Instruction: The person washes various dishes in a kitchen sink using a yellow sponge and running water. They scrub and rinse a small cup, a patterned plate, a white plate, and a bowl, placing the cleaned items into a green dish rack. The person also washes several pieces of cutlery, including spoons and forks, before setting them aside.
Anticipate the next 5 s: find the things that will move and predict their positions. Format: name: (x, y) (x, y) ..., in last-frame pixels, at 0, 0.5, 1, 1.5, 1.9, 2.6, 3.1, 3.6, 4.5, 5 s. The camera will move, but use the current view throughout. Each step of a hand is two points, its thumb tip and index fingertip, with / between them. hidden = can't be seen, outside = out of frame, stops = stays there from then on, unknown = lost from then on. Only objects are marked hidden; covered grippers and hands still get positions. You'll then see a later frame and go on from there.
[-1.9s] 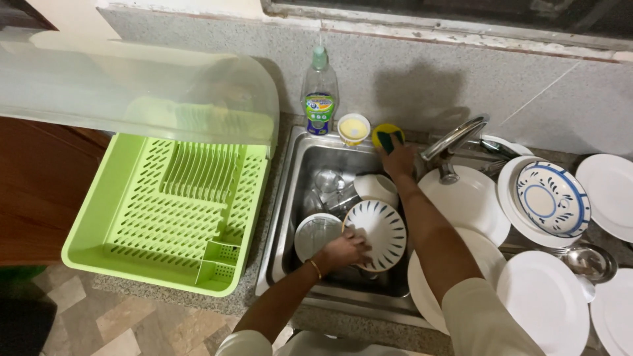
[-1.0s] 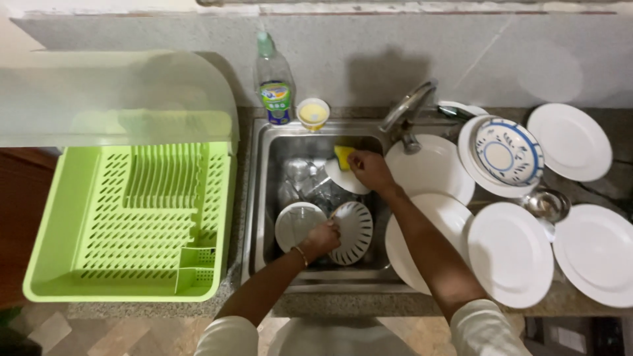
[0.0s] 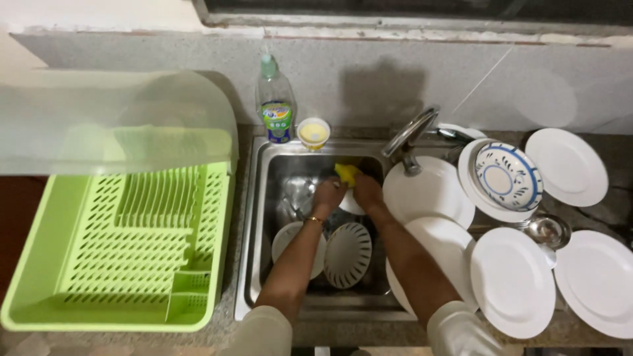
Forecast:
yellow and green sponge: (345, 174) (351, 171) (357, 175) (358, 161) (368, 135) (357, 126) (359, 131) stops
round yellow lid: (351, 172) (364, 151) (359, 137) (339, 136) stops
white dinner plate: (432, 265) (432, 265) (432, 265) (432, 265) (432, 265) (432, 265) (432, 265) (432, 265) (419, 231) (423, 214)
left hand: (348, 185)/(342, 184) (349, 178)/(348, 182) (348, 175)/(346, 178) (347, 167)/(347, 164) (336, 169)/(338, 165) (338, 176)/(343, 174) (367, 195)/(367, 191) (410, 232)/(398, 220) (392, 203)/(378, 197) (389, 193)/(376, 194)
right hand: (358, 187)/(356, 178) (372, 162)/(375, 157) (369, 140)/(375, 142) (358, 146)/(364, 154) (369, 139)/(372, 139) (366, 132)/(372, 137) (366, 178)/(367, 177) (426, 209)/(426, 204) (444, 228)/(440, 218) (451, 218)/(449, 210)

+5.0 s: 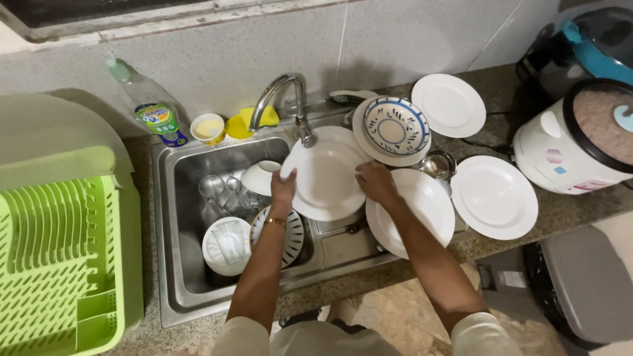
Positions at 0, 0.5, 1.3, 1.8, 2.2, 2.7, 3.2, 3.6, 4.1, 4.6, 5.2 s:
white dinner plate: (326, 179) (331, 165) (328, 171) (322, 172) (292, 169) hidden hidden hidden hidden hidden hidden
white dinner plate: (410, 213) (410, 213) (404, 206) (387, 202) (341, 187) (325, 173) (330, 173) (328, 168) stops
left hand: (296, 168)/(288, 172) (304, 166)/(288, 161) (299, 173)/(287, 176) (295, 177)/(279, 170) (294, 179)/(284, 177) (274, 168)/(286, 181) (294, 174)/(284, 167) (310, 162)/(310, 155) (369, 154)/(372, 149) (422, 136)/(424, 131) (427, 133)/(429, 128)
right hand: (357, 176)/(355, 170) (363, 171)/(366, 167) (350, 205)/(356, 179) (350, 191)/(350, 188) (307, 201)/(308, 203) (307, 213)/(298, 206) (315, 199)/(320, 192) (337, 180)/(339, 177) (389, 154)/(391, 152) (442, 129)/(443, 128) (442, 130)/(439, 138)

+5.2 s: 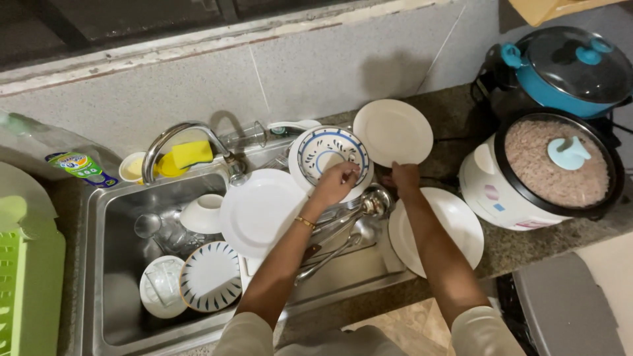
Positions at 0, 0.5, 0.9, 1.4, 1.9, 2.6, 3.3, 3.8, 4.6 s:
small white plate: (393, 133) (388, 135) (385, 135) (384, 135) (381, 124) (375, 121) (374, 120) (374, 126) (373, 130)
blue floral patterned bowl: (332, 157) (332, 157) (332, 157) (332, 157) (332, 157) (336, 153) (321, 155) (318, 156) (314, 158)
left hand: (355, 175)/(359, 169) (351, 178)/(355, 170) (347, 179)/(351, 172) (342, 181)/(346, 174) (336, 180)/(339, 173) (305, 170)/(296, 170) (281, 165)/(282, 170) (283, 166)/(274, 164) (292, 168)/(287, 172)
right hand: (388, 163)/(388, 171) (384, 159)/(389, 163) (386, 156)/(389, 161) (383, 149)/(391, 153) (380, 140)/(387, 146) (385, 137)/(388, 142) (387, 134)/(391, 137) (381, 138)/(384, 140) (382, 144)/(383, 147)

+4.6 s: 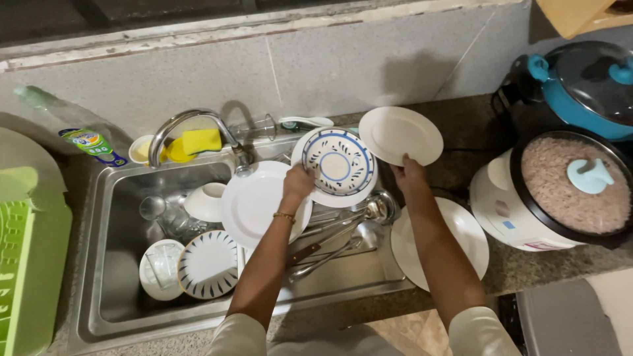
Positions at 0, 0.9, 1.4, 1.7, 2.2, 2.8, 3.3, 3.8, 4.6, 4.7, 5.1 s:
white dinner plate: (333, 170) (333, 170) (333, 170) (333, 170) (333, 170) (338, 166) (317, 166) (309, 193) (287, 205) stops
small white plate: (401, 136) (409, 137) (404, 135) (400, 135) (413, 142) stops
blue floral patterned bowl: (337, 162) (379, 130) (400, 130) (403, 134) (419, 138) stops
left hand: (314, 171)/(309, 175) (356, 147)/(355, 156) (379, 146)/(376, 156) (386, 147)/(381, 157) (371, 144)/(366, 145) (312, 161)/(298, 154) (289, 143)/(285, 147) (272, 186)/(268, 188) (243, 209)/(242, 204) (242, 204)/(239, 200) (299, 204)/(302, 198)
right hand: (409, 153)/(410, 156) (408, 158)/(402, 169) (406, 159)/(400, 167) (408, 162)/(398, 168) (399, 161)/(394, 168) (355, 167)/(359, 162) (348, 166)/(353, 159) (347, 174)/(347, 166) (319, 187)/(322, 177) (317, 187)/(318, 177) (321, 202)/(323, 195)

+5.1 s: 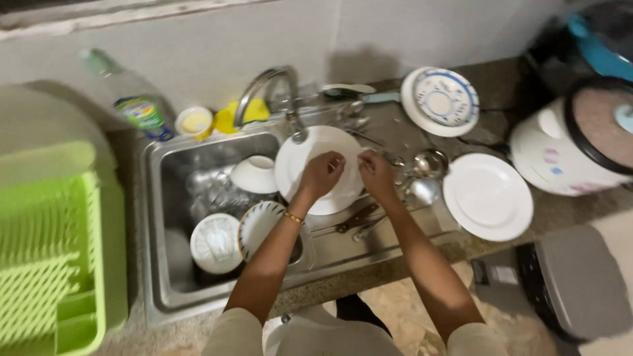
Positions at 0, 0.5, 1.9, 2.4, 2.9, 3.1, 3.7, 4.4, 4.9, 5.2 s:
white dinner plate: (488, 197) (488, 197) (512, 194) (442, 173) (363, 174) (343, 174) (328, 175) (330, 179) (330, 187) (321, 199)
left hand: (343, 165)/(342, 159) (433, 191)/(429, 188) (483, 178)/(471, 182) (403, 168)/(392, 176) (332, 181)/(314, 183) (315, 182)/(298, 179) (299, 179)/(278, 173) (309, 187)/(294, 183) (306, 197)/(290, 189) (293, 211)/(278, 200)
right hand: (360, 163)/(359, 156) (441, 173)/(439, 169) (527, 194)/(535, 196) (465, 167)/(474, 163) (385, 165)/(390, 161) (368, 166)/(372, 161) (351, 168)/(360, 157) (358, 176)/(369, 163) (362, 167)/(366, 167) (359, 156)/(357, 153)

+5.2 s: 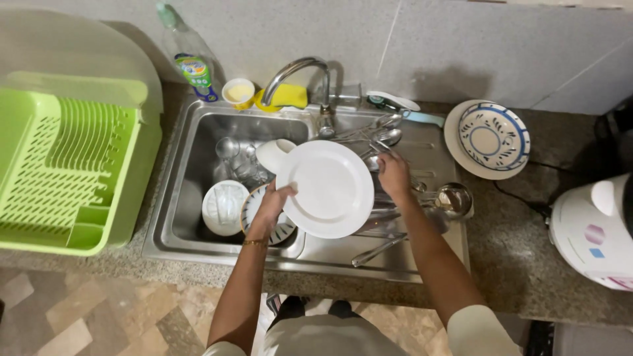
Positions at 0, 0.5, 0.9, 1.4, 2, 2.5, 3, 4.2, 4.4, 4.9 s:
white dinner plate: (324, 189) (312, 193) (320, 190) (347, 183) (362, 172) stops
blue floral patterned bowl: (494, 135) (494, 135) (494, 135) (494, 135) (494, 135) (494, 135) (494, 135) (507, 136) (508, 132) (501, 128)
bunch of metal spoons and forks: (386, 158) (390, 159) (408, 164) (431, 155) (436, 155) stops
left hand: (294, 192)/(286, 177) (277, 198)/(272, 182) (286, 193)/(282, 178) (317, 185)/(311, 171) (337, 171)/(321, 170) (343, 174)/(319, 171) (399, 176)/(389, 171) (471, 147)/(462, 146) (478, 142)/(470, 142) (467, 148)/(460, 144)
right hand: (378, 161)/(378, 157) (359, 169)/(356, 153) (372, 171)/(371, 162) (414, 178)/(409, 167) (413, 203)/(413, 195) (428, 196)/(424, 197) (470, 176)/(470, 171) (502, 164)/(503, 166) (502, 163)/(503, 163) (502, 160)/(503, 160)

